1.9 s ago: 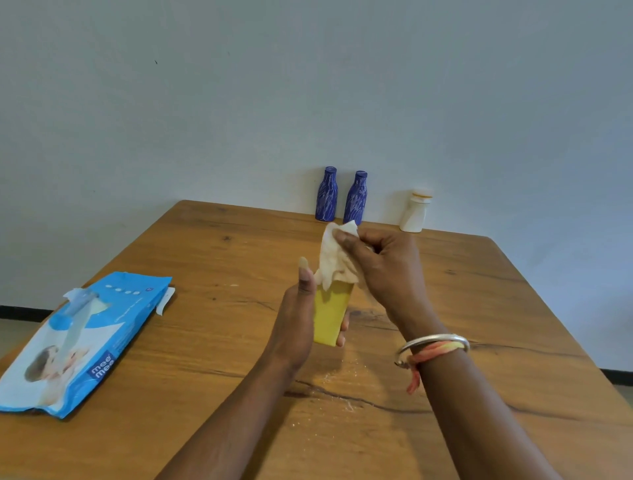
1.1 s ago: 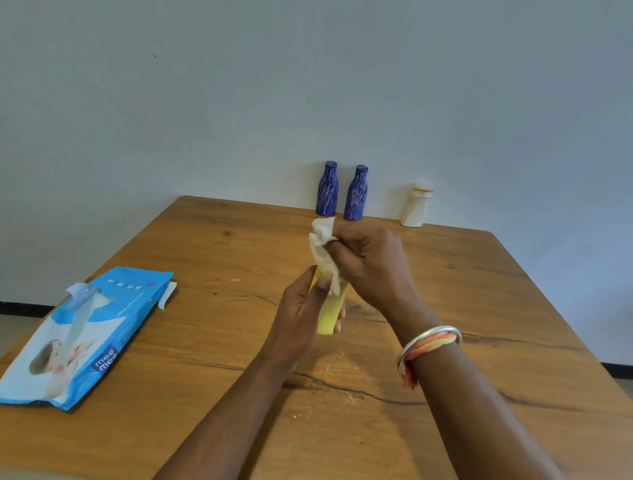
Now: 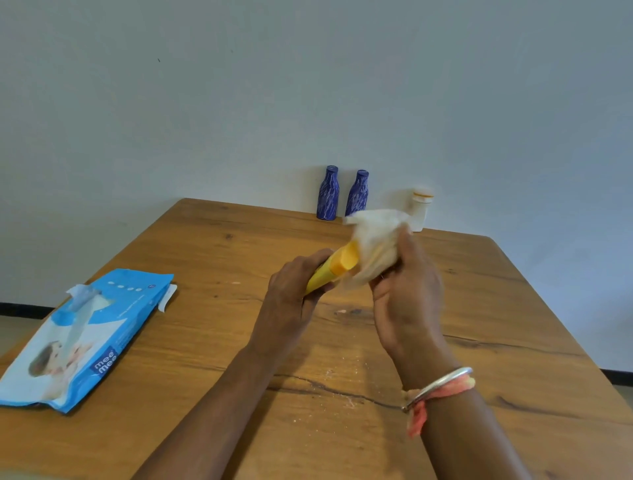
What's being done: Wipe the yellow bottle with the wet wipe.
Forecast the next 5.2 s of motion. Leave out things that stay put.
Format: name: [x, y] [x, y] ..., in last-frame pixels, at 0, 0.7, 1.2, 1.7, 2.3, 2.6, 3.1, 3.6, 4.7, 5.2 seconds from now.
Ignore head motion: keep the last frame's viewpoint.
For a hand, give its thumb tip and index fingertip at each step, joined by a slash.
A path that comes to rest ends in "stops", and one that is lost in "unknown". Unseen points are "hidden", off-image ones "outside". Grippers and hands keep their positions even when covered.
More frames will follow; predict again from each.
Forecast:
yellow lotion bottle: [325, 271] [305, 292] [312, 285] [319, 275] [328, 261] [320, 300] [303, 257] [294, 257] [288, 267] [289, 261]
white wet wipe: [376, 243] [322, 271] [321, 306] [347, 290] [324, 279] [321, 263] [302, 288] [331, 283] [310, 344] [308, 335]
left hand: [332, 281]/[333, 255] [309, 288]/[315, 270] [306, 277]/[314, 254] [332, 298]/[339, 292] [308, 249]/[346, 257] [304, 259]/[349, 253] [259, 242]/[317, 259] [311, 220]/[306, 226] [249, 226]/[296, 217] [248, 222]/[290, 217]
right hand: [399, 229]/[377, 226] [341, 256]/[330, 281] [336, 286]/[333, 276] [383, 269]/[363, 259] [331, 280]/[346, 242] [333, 258]/[362, 222] [310, 303]/[325, 258] [328, 310]/[329, 275] [329, 323]/[343, 285] [330, 297]/[345, 260]

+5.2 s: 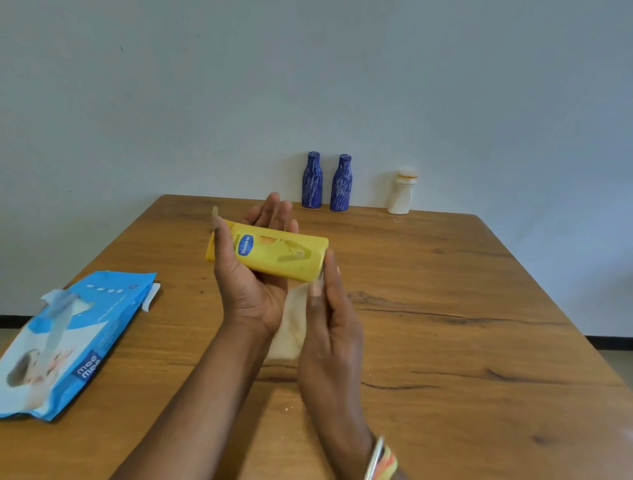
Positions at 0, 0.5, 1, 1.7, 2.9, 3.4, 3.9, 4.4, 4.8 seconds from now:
yellow lotion bottle: [269, 250] [303, 231] [390, 199] [395, 191] [381, 186] stops
white wet wipe: [291, 323] [327, 320] [388, 274] [392, 235] [377, 225] [388, 214] [366, 220] [350, 226] [359, 219]
left hand: [222, 213]/[267, 205] [284, 183]/[315, 191] [384, 216]/[375, 210] [379, 209]/[380, 198] [376, 203]/[374, 191] [390, 206]/[389, 207] [361, 216]/[366, 222] [327, 209]/[340, 225] [352, 212]/[355, 217]
right hand: [312, 284]/[324, 244] [341, 264]/[348, 243] [397, 232]/[395, 229] [377, 194]/[391, 199] [379, 198]/[388, 191] [394, 201]/[394, 190] [373, 196]/[388, 184] [354, 225]/[352, 225] [360, 220]/[358, 220]

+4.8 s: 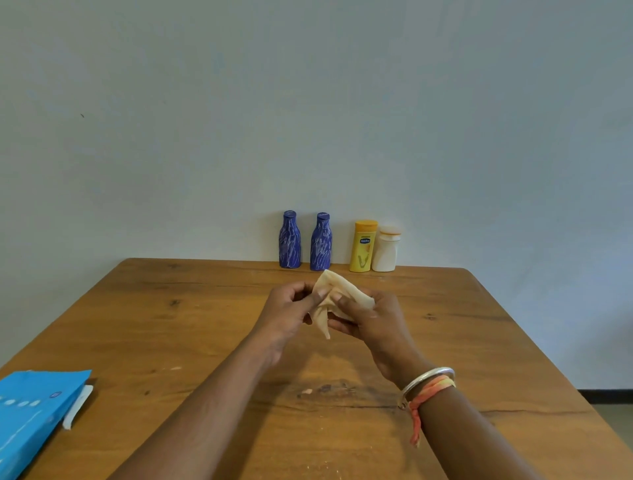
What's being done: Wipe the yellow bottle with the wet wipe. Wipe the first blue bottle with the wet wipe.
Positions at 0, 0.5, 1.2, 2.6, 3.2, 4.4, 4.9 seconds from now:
white wet wipe: [336, 295] [342, 279] [325, 263] [279, 294] [287, 290] [294, 288] [280, 276]
blue plastic bottle: [321, 242] [321, 242] [315, 237] [266, 335] [271, 347] [281, 339] [291, 345]
left hand: [328, 287]/[331, 291] [310, 264]/[304, 251] [312, 256]/[309, 242] [250, 335]/[277, 316] [248, 346]/[280, 332] [256, 356]/[256, 313] [266, 358]/[285, 327]
right hand: [337, 296]/[336, 295] [349, 270]/[350, 270] [330, 258]/[324, 255] [251, 321]/[291, 264] [293, 266]/[295, 259] [300, 275]/[283, 289] [284, 252]/[266, 271]

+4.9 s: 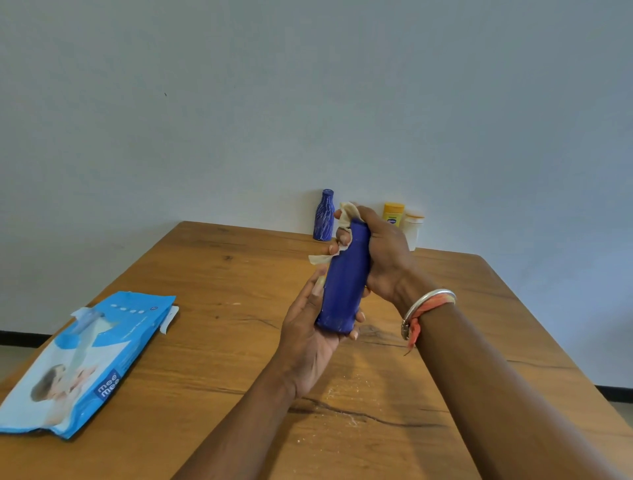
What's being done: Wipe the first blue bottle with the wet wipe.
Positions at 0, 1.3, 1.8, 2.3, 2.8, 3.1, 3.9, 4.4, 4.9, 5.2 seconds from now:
white wet wipe: [342, 224] [353, 237] [324, 252] [335, 237] [312, 261] [306, 283] [311, 292] [307, 308] [332, 289] [317, 303]
blue plastic bottle: [345, 276] [329, 262] [333, 278] [330, 267] [316, 237] [313, 241] [288, 252] [293, 262] [293, 277] [283, 272]
left hand: [327, 283]/[338, 268] [315, 268]/[333, 264] [318, 274]/[339, 272] [313, 269]/[337, 267] [295, 253]/[319, 254] [298, 263]/[324, 265] [297, 226]/[298, 237] [298, 239]/[304, 243] [285, 249]/[294, 245] [274, 242]/[282, 238]
right hand: [347, 207]/[333, 219] [366, 209]/[352, 240] [340, 228]/[342, 221] [359, 220]/[350, 220] [327, 248]/[336, 227] [313, 266]/[335, 239] [313, 285]/[316, 258] [318, 294]/[321, 268] [347, 277]/[326, 279] [330, 295]/[309, 298]

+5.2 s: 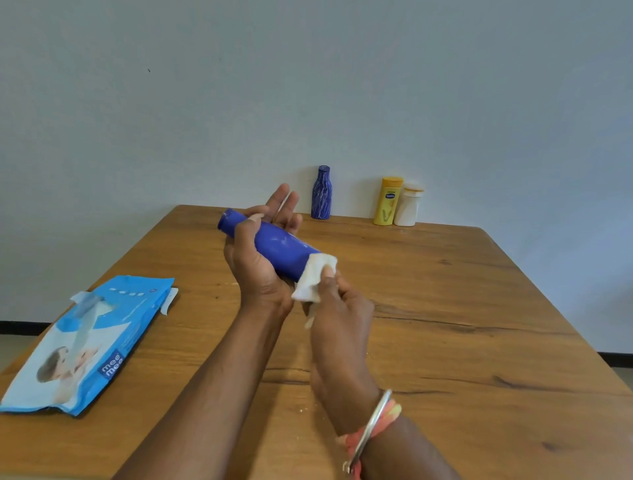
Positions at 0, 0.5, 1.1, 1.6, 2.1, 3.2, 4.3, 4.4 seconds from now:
white wet wipe: [314, 277] [295, 268] [315, 271] [309, 265] [317, 267] [296, 326] [351, 253] [355, 248]
blue plastic bottle: [277, 247] [281, 275] [295, 275] [301, 240] [304, 270] [306, 284] [338, 296] [341, 299]
left hand: [266, 217]/[274, 213] [283, 234]/[304, 218] [294, 222]/[323, 218] [317, 234]/[345, 239] [295, 221]/[318, 224] [284, 220]/[313, 250] [358, 296]/[347, 265] [367, 306]/[356, 272]
right hand: [326, 269]/[304, 273] [305, 257]/[297, 286] [314, 274]/[300, 288] [317, 257]/[311, 252] [324, 259]/[307, 267] [318, 285]/[282, 292] [350, 254]/[340, 279] [353, 245]/[344, 256]

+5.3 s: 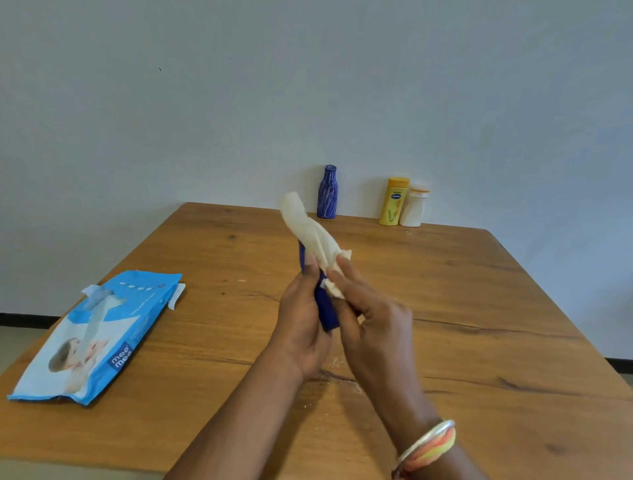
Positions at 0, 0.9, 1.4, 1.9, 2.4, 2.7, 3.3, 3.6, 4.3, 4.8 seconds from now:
white wet wipe: [316, 240] [332, 260] [336, 258] [365, 298] [360, 311] [379, 291] [388, 218] [389, 233] [380, 205] [376, 205]
blue plastic bottle: [319, 287] [302, 249] [311, 250] [320, 248] [323, 250] [341, 251] [372, 261] [362, 221] [371, 194] [368, 193]
left hand: [314, 255]/[340, 256] [302, 250]/[331, 243] [306, 237]/[325, 228] [311, 241]/[336, 237] [317, 250]/[346, 242] [329, 241]/[353, 247] [368, 241]/[378, 246] [357, 205]/[359, 213] [370, 191]/[361, 188] [360, 198]/[355, 191]
right hand: [336, 296]/[335, 262] [345, 284]/[350, 265] [343, 290]/[341, 278] [352, 296]/[359, 296] [337, 304]/[345, 296] [361, 300]/[372, 271] [379, 216]/[367, 245] [377, 234]/[374, 249] [378, 209]/[378, 210] [374, 210]/[375, 207]

